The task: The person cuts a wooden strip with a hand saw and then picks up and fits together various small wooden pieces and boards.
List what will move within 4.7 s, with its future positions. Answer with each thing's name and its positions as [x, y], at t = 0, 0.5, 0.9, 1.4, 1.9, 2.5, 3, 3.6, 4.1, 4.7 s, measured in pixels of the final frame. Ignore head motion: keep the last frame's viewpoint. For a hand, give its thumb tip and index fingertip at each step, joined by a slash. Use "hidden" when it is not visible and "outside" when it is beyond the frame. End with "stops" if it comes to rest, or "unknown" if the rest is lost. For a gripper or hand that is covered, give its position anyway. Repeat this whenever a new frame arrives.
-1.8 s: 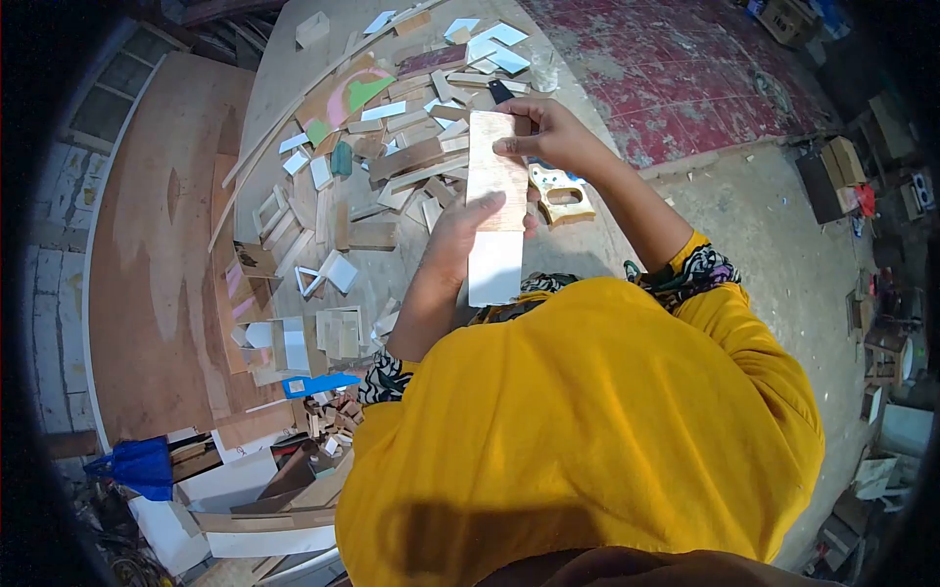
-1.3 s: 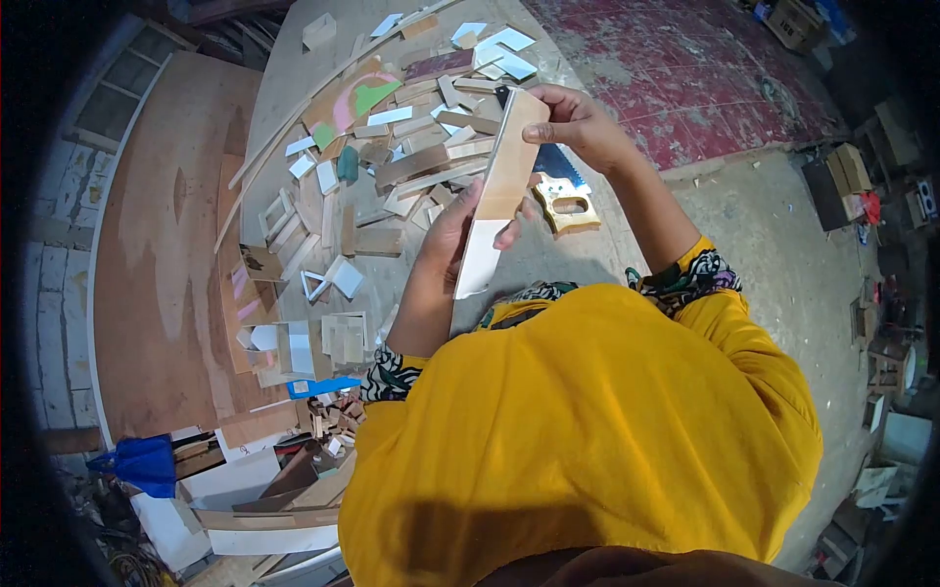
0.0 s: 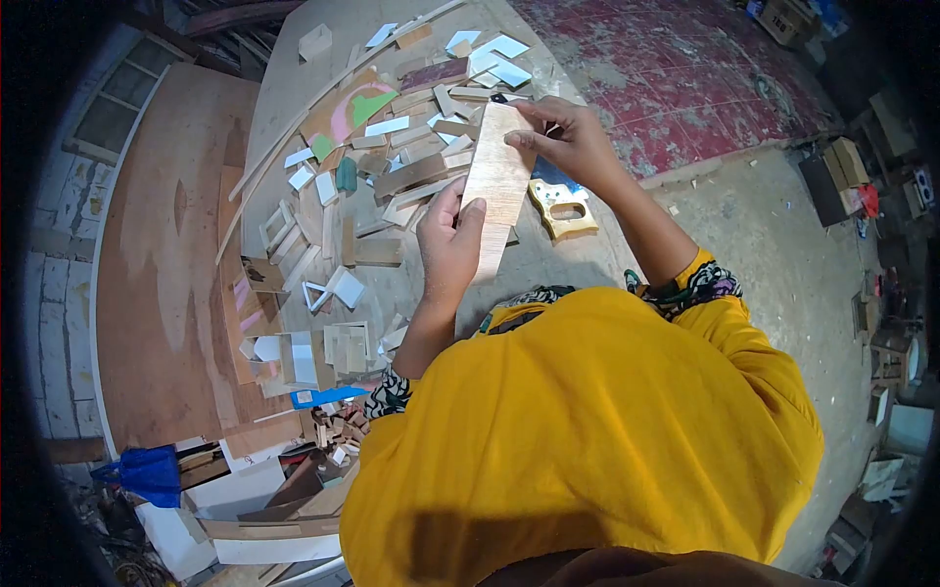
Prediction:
short tan plywood piece: [501, 164] [508, 169] [509, 178] [510, 183] [499, 180] [509, 223] hidden hidden hidden hidden
long white-faced plywood board: [488, 249] [498, 259] [505, 272] [510, 277] [499, 271] [453, 168] [457, 163] [461, 189] [465, 193] [473, 187]
left hand: [481, 203]/[479, 177] [465, 202]/[481, 188] [482, 199]/[509, 179] [484, 201]/[520, 194] [459, 197]/[510, 182] [463, 188]/[474, 172] [462, 202]/[454, 164] [430, 206]/[422, 175] [436, 206]/[428, 174] [438, 192]/[456, 174]
right hand: [514, 142]/[515, 109] [517, 142]/[508, 107] [513, 146]/[500, 113] [511, 149]/[497, 114] [500, 146]/[488, 118] [486, 152]/[477, 123] [509, 175]/[496, 159] [525, 207]/[509, 126] [528, 222]/[503, 148] [530, 225]/[513, 155]

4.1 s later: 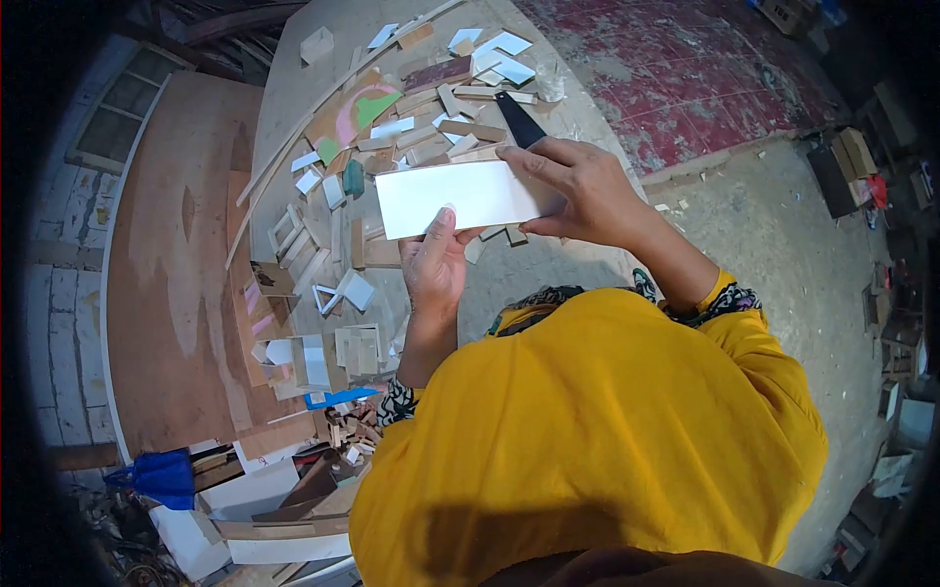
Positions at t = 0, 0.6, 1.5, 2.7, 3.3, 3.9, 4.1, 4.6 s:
short tan plywood piece: hidden hidden hidden [457, 196] [491, 194] [512, 193] stops
long white-faced plywood board: [470, 197] [478, 189] [496, 201] [494, 188] [549, 120] [567, 117] stops
left hand: [441, 211]/[432, 178] [443, 196]/[461, 177] [480, 213]/[473, 183] [429, 210]/[408, 181] [459, 218]/[477, 207] [491, 228]/[497, 207] [495, 230]/[503, 211] [496, 224]/[490, 204]
right hand: [535, 224]/[506, 150] [537, 226]/[518, 156] [538, 192]/[529, 179] [542, 195]/[545, 181] [568, 169]/[545, 154] [542, 166]/[539, 141] [541, 166]/[538, 146] [532, 188]/[539, 154]

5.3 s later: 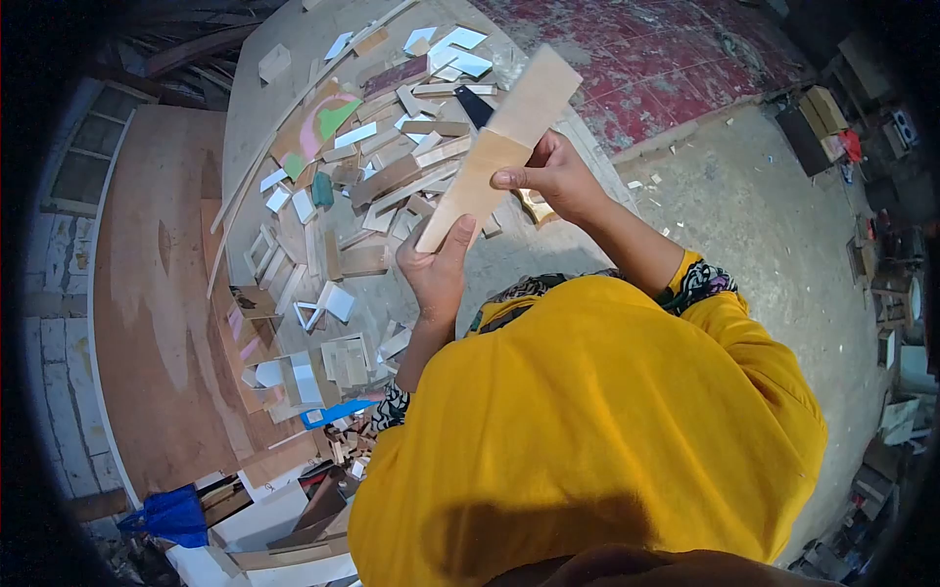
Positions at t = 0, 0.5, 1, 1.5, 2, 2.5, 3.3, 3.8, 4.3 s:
short tan plywood piece: [474, 191] [491, 223] [496, 214] [485, 203] [468, 196] [464, 191] [459, 185] [452, 184] [486, 205]
long white-faced plywood board: [529, 106] [504, 155] [469, 146] [442, 134] [414, 135] [403, 136] [396, 129] [408, 125] [490, 135]
left hand: [471, 219]/[464, 208] [484, 212]/[489, 204] [477, 201]/[494, 191] [464, 196]/[469, 181] [446, 194]/[453, 177] [444, 188]/[457, 172] [441, 185]/[446, 168] [446, 188]/[444, 175] [481, 197]/[482, 194]
right hand: [499, 186]/[491, 150] [500, 218]/[495, 195] [515, 232]/[502, 195] [512, 218]/[503, 197] [502, 206]/[494, 180] [496, 215]/[490, 182] [497, 199]/[494, 182] [496, 202]/[486, 172] [506, 166]/[498, 156]

